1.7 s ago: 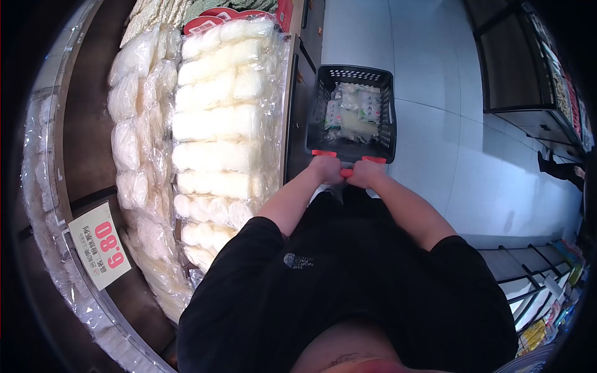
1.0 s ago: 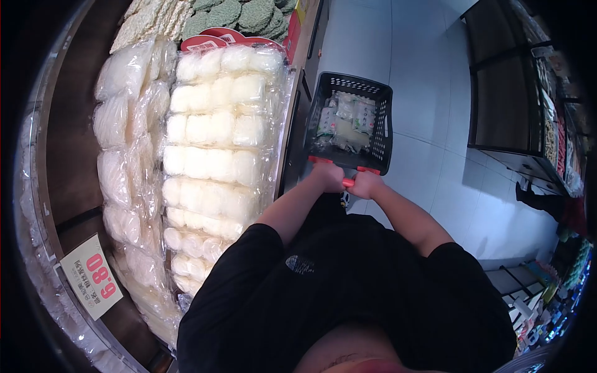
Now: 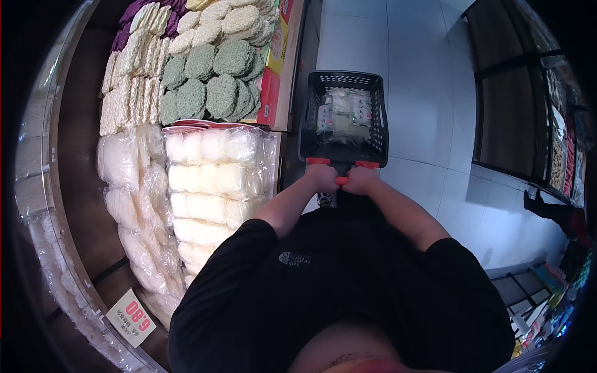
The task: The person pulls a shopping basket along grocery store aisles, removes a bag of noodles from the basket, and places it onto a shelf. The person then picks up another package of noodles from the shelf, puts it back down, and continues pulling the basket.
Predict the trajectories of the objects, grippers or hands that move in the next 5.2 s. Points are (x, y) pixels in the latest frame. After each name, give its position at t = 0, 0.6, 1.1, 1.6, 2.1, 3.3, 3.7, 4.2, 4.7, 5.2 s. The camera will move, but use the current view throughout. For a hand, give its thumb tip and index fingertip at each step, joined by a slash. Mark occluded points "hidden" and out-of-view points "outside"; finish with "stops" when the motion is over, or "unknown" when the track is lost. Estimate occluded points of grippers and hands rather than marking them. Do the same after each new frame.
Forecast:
black shopping basket with red handle: (344, 118) (342, 83) (338, 54) (349, 29) (346, 15) outside outside outside outside outside
left hand: (334, 187)/(330, 182) (339, 146)/(331, 143) (354, 104)/(347, 104) (350, 76)/(342, 76) (348, 54)/(340, 55) (337, 6)/(333, 10) (338, 0)/(333, 4) outside outside outside
right hand: (345, 188)/(353, 183) (347, 147)/(356, 144) (364, 107)/(371, 103) (361, 72)/(366, 72) (357, 51)/(361, 55) (349, 13)/(358, 16) (347, 1)/(354, 6) outside outside outside

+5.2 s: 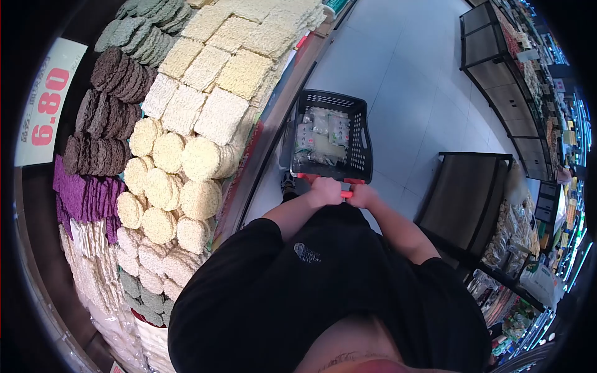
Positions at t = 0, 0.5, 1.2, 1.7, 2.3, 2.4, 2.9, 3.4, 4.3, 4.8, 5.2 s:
black shopping basket with red handle: (330, 136) (355, 119) (386, 106) (383, 81) (384, 53) (387, 48) (397, 39) (392, 26) (390, 11) outside (402, 4)
left hand: (338, 199)/(331, 194) (343, 175)/(333, 169) (380, 158)/(371, 154) (383, 125)/(375, 124) (390, 92)/(383, 91) (391, 87)/(383, 87) (388, 70)/(380, 68) (388, 50)/(380, 49) unknown
right hand: (346, 200)/(351, 196) (352, 178)/(354, 172) (387, 161)/(389, 159) (388, 132)/(393, 134) (398, 97)/(401, 101) (399, 90)/(402, 94) (401, 69)/(402, 75) (396, 54)/(397, 60) (395, 32)/(397, 38) (403, 8)/(399, 12) (400, 14)/(401, 21)

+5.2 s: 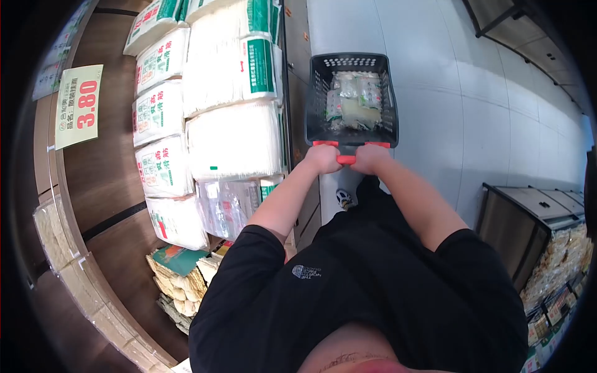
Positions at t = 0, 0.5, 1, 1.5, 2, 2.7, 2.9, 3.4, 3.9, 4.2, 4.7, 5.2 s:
black shopping basket with red handle: (352, 100) (340, 69) (327, 37) (332, 12) outside outside outside outside outside stops
left hand: (343, 169)/(334, 163) (338, 131)/(337, 129) (337, 89)/(334, 90) (330, 59)/(327, 61) (322, 36)/(319, 40) (322, 14)/(321, 18) (322, 8)/(321, 13) (321, 10)/(316, 13) (319, 10)/(317, 8) stops
right hand: (354, 165)/(364, 163) (356, 130)/(367, 129) (352, 87)/(363, 87) (347, 57)/(358, 59) (337, 37)/(347, 40) (337, 13)/(348, 16) (334, 8)/(343, 12) outside (361, 1)/outside stops

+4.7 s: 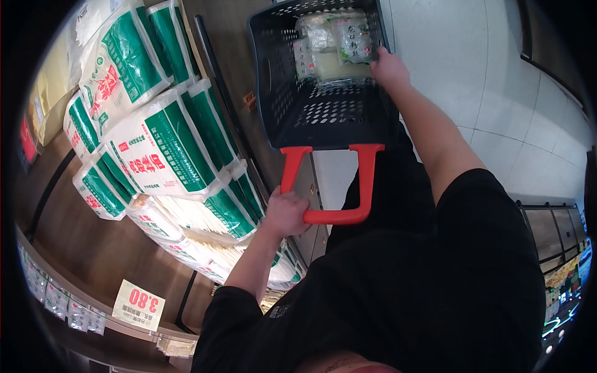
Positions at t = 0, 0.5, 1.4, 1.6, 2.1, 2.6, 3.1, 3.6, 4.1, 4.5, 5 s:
black shopping basket with red handle: (322, 73) (322, 80) (323, 81) (323, 79) (322, 77) (319, 69) (320, 65) (322, 63) (322, 69) (320, 88) (309, 303)
white and green vermicelli bag: (354, 39) (354, 39) (354, 39) (354, 39) (354, 39) (354, 39) (354, 39) (351, 43) (345, 48) (347, 103) (326, 342)
left hand: (308, 217)/(301, 211) (308, 216)/(302, 211) (309, 217)/(301, 212) (309, 217)/(303, 212) (309, 216)/(304, 209) (347, 125)/(342, 106) (357, 65)/(348, 58) (342, 67)/(334, 65) (340, 69)/(340, 64) (329, 134)/(328, 120) (322, 365)/(311, 363)

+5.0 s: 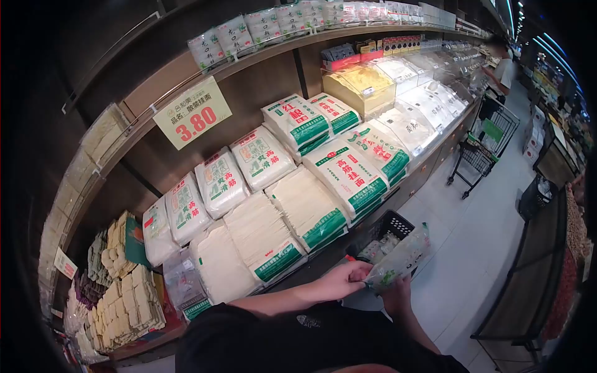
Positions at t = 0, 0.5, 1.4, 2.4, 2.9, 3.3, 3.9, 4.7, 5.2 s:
black shopping basket with red handle: (381, 244) (381, 244) (365, 253) (380, 246) (386, 241) stops
white and green vermicelli bag: (399, 258) (328, 301) (202, 252) (256, 208) (205, 165) (217, 156) (238, 221) (251, 221) (244, 238)
left hand: (364, 286)/(372, 269) (326, 322)/(315, 304) (195, 265)/(192, 248) (252, 203)/(283, 195) (201, 164)/(218, 155) (212, 157)/(241, 145) (235, 218)/(253, 211) (237, 277)/(233, 274) (236, 286)/(229, 283)
right hand: (396, 275)/(399, 261) (337, 325)/(341, 295) (348, 287)/(348, 268) (357, 272)/(364, 271) (356, 266)/(363, 267) (355, 260)/(362, 258) (268, 218)/(269, 209) (253, 225)/(249, 228) (241, 234)/(241, 240)

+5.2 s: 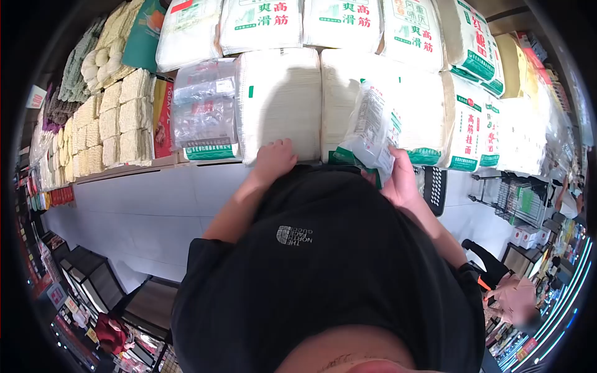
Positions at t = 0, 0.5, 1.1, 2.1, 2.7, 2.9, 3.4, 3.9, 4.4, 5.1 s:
white and green vermicelli bag: (372, 131) (354, 120) (356, 108) (342, 108) (345, 106) (345, 105) (332, 90) (338, 84) (336, 86) (341, 94)
left hand: (294, 156)/(285, 147) (311, 126)/(321, 126) (322, 130)/(322, 105) (311, 131)/(311, 107) (316, 139)/(312, 107) (316, 140)/(316, 108) (324, 132)/(317, 96) (329, 123)/(326, 90) (332, 128)/(324, 96) (332, 132)/(327, 99)
right hand: (392, 144)/(373, 136) (367, 142)/(369, 119) (360, 149)/(375, 114) (351, 144)/(361, 110) (349, 133)/(359, 110) (349, 132)/(359, 109) (350, 111)/(375, 77) (308, 140)/(299, 108) (327, 135)/(333, 99) (351, 125)/(362, 102)

